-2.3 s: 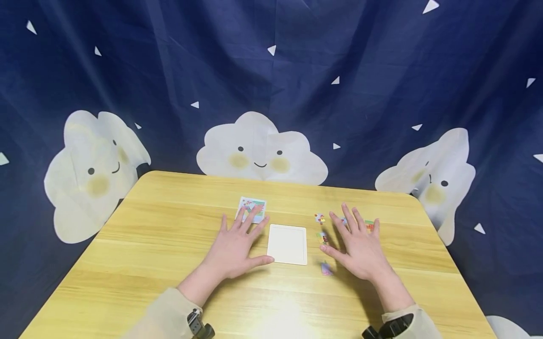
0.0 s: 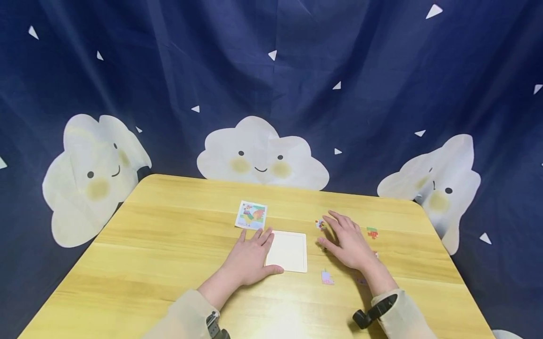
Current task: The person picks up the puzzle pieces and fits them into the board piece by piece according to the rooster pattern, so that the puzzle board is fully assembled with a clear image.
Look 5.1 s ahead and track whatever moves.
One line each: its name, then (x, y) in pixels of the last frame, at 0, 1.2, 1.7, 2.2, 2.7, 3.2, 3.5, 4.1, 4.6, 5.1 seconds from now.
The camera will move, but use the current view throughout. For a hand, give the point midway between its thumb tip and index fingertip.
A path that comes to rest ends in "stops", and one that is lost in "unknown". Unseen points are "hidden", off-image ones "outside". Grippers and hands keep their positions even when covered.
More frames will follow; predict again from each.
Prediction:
white puzzle piece with rooster head: (320, 224) (318, 226) (316, 227) (315, 229) (316, 226) (313, 227) (310, 228) (299, 231) (290, 233) (280, 236)
right hand: (320, 229) (317, 227) (316, 228) (313, 231) (315, 222) (315, 224) (311, 226) (299, 230) (290, 232) (282, 234)

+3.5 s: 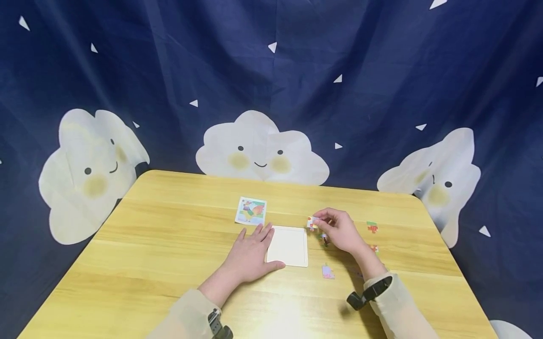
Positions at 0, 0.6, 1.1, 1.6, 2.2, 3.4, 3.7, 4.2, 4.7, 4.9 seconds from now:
white puzzle piece with rooster head: (311, 223) (300, 225) (291, 228) (282, 232) stops
right hand: (312, 221) (299, 224) (290, 227) (283, 229) (278, 232) (295, 231) (304, 233) (288, 234) (301, 231) (310, 229)

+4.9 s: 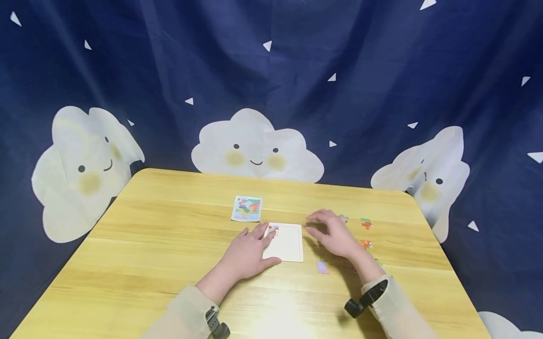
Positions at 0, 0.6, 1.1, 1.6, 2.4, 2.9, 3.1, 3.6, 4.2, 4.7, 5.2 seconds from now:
light blue and teal puzzle piece: (344, 218) (344, 218) (341, 219) (340, 220) (338, 219) (336, 220) (336, 221) (337, 222) (319, 222) (309, 224) (300, 224)
right hand: (305, 226) (330, 219) (340, 219) (340, 219) (335, 222) (336, 220) (335, 220) (334, 222) (317, 223) (307, 224) (298, 226)

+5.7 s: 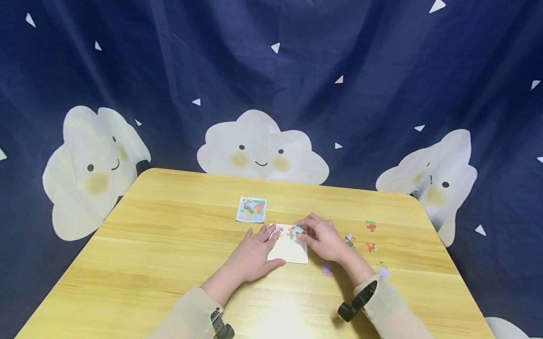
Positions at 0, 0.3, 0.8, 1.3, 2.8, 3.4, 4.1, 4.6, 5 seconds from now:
right hand: (295, 232) (290, 233) (285, 234) (285, 233) (287, 233) (287, 233) (318, 229) (350, 227) (366, 224)

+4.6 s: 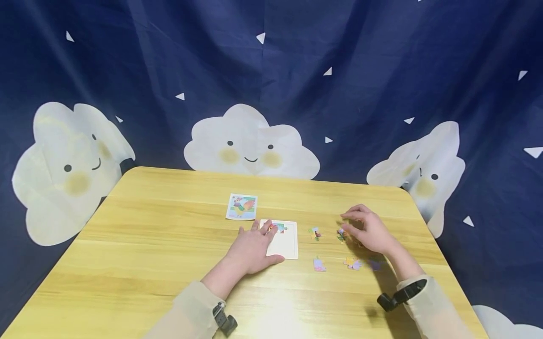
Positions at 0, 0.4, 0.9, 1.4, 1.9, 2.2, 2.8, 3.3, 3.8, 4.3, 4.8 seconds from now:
green and red puzzle piece: (362, 220) (362, 220) (362, 220) (362, 221) (358, 223) (354, 225) (310, 228) (297, 228) (290, 228) stops
right hand: (341, 222) (357, 218) (360, 219) (359, 222) (358, 225) (354, 227) (310, 231) (297, 229) (291, 229) stops

